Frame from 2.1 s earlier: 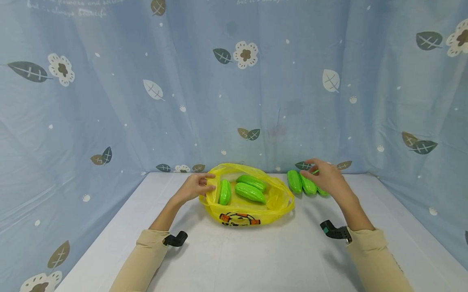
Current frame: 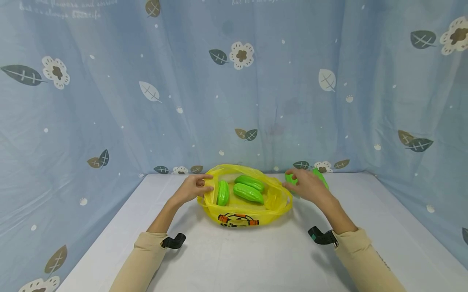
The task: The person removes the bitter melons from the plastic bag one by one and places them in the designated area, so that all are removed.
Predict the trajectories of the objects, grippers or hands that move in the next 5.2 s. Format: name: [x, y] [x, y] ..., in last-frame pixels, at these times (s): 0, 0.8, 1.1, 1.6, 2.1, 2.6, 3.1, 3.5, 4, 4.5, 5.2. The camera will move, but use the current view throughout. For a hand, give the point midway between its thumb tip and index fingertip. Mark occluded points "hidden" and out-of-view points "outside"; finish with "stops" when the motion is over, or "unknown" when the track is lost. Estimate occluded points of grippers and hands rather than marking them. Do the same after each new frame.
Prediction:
right hand: [284, 180] [277, 185] [273, 187] [269, 188] [264, 189] [257, 187] [251, 186] [247, 185] [244, 187] [243, 190] [243, 193]

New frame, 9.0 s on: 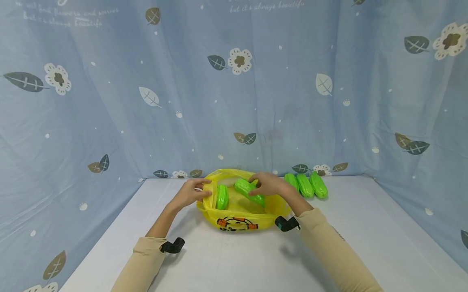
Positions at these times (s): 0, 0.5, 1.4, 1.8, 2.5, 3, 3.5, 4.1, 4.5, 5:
green bitter melon: [250, 192] [251, 192] [262, 187] [270, 188] [281, 191] [288, 192] [294, 193] [298, 198] [299, 200] [300, 204]
right hand: [247, 190] [249, 190] [260, 186] [269, 186] [280, 187] [287, 188] [293, 189] [298, 195] [298, 197] [299, 200]

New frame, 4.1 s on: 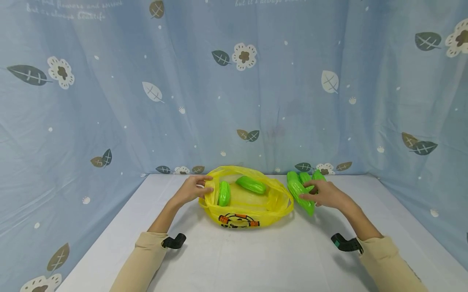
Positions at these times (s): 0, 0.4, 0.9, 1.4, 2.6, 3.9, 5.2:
green bitter melon: [301, 197] [301, 199] [303, 203] [305, 207] stops
right hand: [301, 194] [301, 196] [302, 199] [305, 203] [306, 206] [307, 205] [308, 194]

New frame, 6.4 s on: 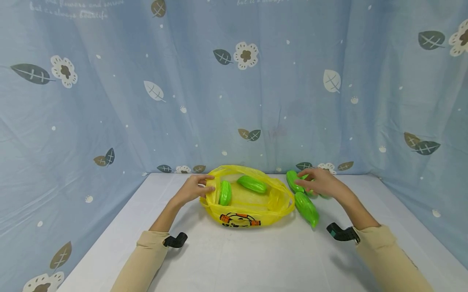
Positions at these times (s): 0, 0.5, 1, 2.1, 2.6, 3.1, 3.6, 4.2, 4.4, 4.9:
right hand: [295, 182] [288, 180] [282, 180] [275, 181] [268, 181] [260, 183] [255, 184] [249, 182] stops

